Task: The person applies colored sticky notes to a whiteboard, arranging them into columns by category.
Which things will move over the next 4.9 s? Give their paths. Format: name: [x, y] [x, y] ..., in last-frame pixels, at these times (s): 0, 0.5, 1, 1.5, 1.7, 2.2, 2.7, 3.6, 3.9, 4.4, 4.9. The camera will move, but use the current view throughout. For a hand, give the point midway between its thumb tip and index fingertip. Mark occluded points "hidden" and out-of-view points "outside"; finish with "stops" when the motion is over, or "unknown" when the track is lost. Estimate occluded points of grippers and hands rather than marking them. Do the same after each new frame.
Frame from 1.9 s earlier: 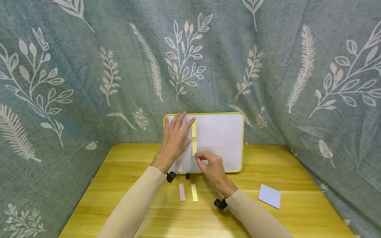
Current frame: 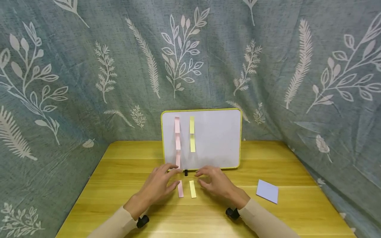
yellow sticky note strip: [193, 189] [193, 189] [193, 189] [193, 189] [193, 189] [192, 188] [192, 186] [193, 180] [194, 180] [195, 178] [195, 172]
left hand: [186, 174] [188, 184] [188, 188] [188, 190] [188, 190] [192, 188] [196, 186] [197, 185] [197, 188] [197, 191] [197, 191]
right hand: [201, 176] [196, 186] [195, 190] [195, 190] [196, 189] [196, 185] [196, 183] [198, 174] [198, 173] [199, 170] [201, 166]

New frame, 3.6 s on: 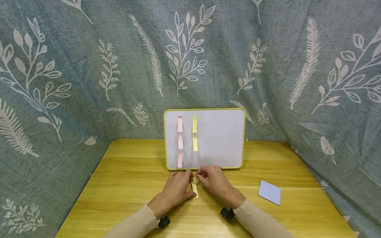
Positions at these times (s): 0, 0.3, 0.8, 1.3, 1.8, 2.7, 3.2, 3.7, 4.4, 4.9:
yellow sticky note strip: [195, 180] [196, 179] [197, 177] [197, 172] [197, 169] [198, 160] stops
left hand: [199, 185] [199, 188] [199, 190] [199, 191] [199, 191] [198, 181] [195, 168] [194, 163] stops
right hand: [200, 174] [201, 172] [201, 170] [203, 166] [204, 165] [202, 163] [199, 161] stops

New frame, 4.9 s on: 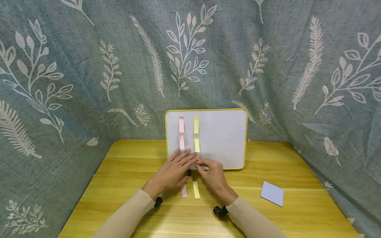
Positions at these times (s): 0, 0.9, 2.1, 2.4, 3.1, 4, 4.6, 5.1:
blue sticky note pad: [273, 194] [273, 194] [273, 194] [273, 194] [273, 194] [271, 193] [254, 192] [233, 190]
left hand: [198, 165] [200, 169] [200, 170] [199, 172] [198, 178] [211, 186] [219, 191] [220, 190]
right hand: [199, 162] [200, 164] [206, 168] [214, 170] [237, 173] [263, 187] [247, 189] [230, 189]

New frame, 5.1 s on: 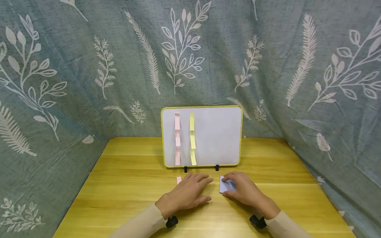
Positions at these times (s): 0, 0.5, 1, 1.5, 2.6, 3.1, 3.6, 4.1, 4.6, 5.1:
blue sticky note pad: [229, 185] [214, 186] stops
left hand: [215, 185] [211, 185] [211, 184] [210, 184] [208, 188] [209, 189] [209, 188] [209, 189] [209, 188] [207, 186]
right hand: [225, 185] [213, 186] [214, 186] [214, 186] [216, 179] [214, 181] [214, 185] [214, 183] [214, 181] [212, 184]

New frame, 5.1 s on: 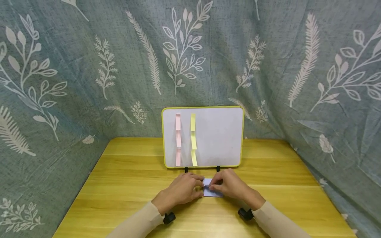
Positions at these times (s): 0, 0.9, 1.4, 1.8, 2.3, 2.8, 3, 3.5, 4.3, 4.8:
blue square sticky note: [211, 184] [212, 183] [212, 184] [212, 184] [214, 182] [214, 181] [215, 179] [218, 174] [223, 160] [217, 153]
right hand: [213, 185] [211, 179] [212, 186] [213, 184] [216, 175] [218, 174] [218, 171] [225, 164] [231, 154] [227, 153]

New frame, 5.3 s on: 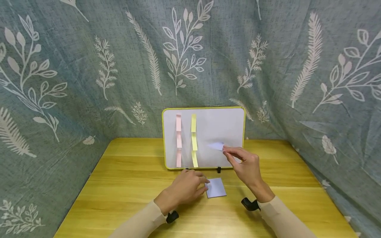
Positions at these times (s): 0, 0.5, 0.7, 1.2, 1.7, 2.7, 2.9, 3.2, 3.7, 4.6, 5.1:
blue square sticky note: [217, 146] [219, 138] [221, 134] [218, 124] [214, 120] [213, 121] stops
left hand: [212, 183] [211, 157] [208, 140] [205, 118] [206, 113] [209, 111] [209, 111] [209, 111] [209, 111] [208, 117] [211, 135]
right hand: [227, 151] [229, 143] [229, 139] [225, 130] [221, 125] [218, 128] [217, 129] [210, 129] [209, 129] [227, 134] [227, 146]

